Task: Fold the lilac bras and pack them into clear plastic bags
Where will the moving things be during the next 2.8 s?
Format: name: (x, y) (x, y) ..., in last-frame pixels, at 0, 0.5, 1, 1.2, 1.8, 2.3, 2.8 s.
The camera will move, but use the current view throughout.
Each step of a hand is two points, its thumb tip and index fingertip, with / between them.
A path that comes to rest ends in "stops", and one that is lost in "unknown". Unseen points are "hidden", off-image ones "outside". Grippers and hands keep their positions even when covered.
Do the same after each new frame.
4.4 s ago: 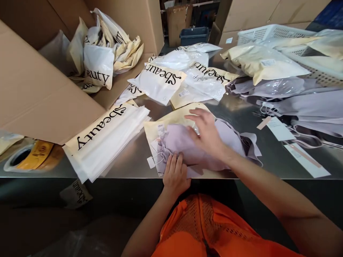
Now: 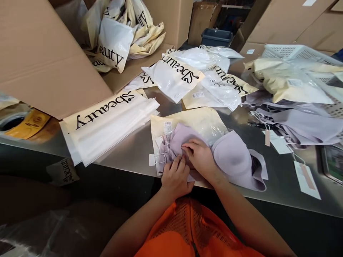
right hand: (184, 146)/(182, 148) (266, 127)/(262, 135) (188, 156)/(185, 154) (188, 157)/(184, 151) (190, 152)/(188, 155) (194, 148)/(196, 154) (192, 147)/(193, 149)

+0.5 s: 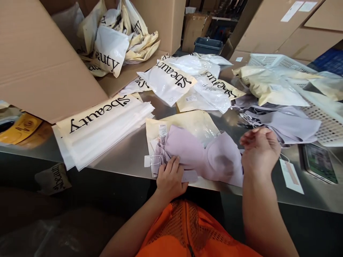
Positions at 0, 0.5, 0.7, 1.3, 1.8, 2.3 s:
right hand: (250, 128)/(248, 135) (182, 157)/(179, 155) (182, 157)/(178, 152) (183, 153)/(182, 156) (188, 149)/(190, 154) (186, 148)/(186, 150)

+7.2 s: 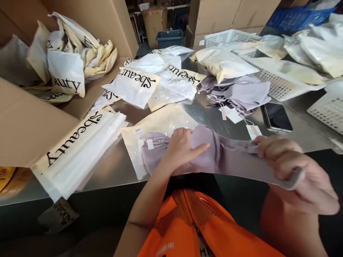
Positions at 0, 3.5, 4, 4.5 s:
lilac bra: (206, 151) (175, 143) (174, 154) (171, 148)
clear and cream plastic bag: (158, 127) (164, 142) (159, 150) (160, 150)
left hand: (203, 141)/(190, 136) (175, 167)/(178, 167) (160, 159)/(162, 164) (169, 161)/(170, 164)
right hand: (283, 172)/(271, 176) (177, 138)/(176, 140) (200, 153)/(202, 141) (193, 161)/(186, 158)

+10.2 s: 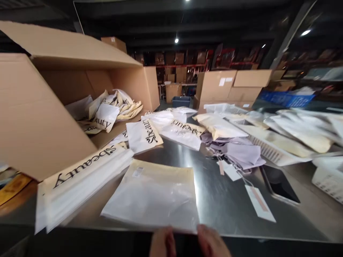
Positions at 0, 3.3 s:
clear and cream plastic bag: (83, 182) (147, 187)
left hand: (161, 208)/(165, 216) (132, 192)/(132, 195)
right hand: (201, 223)/(205, 244) (235, 204)/(236, 203)

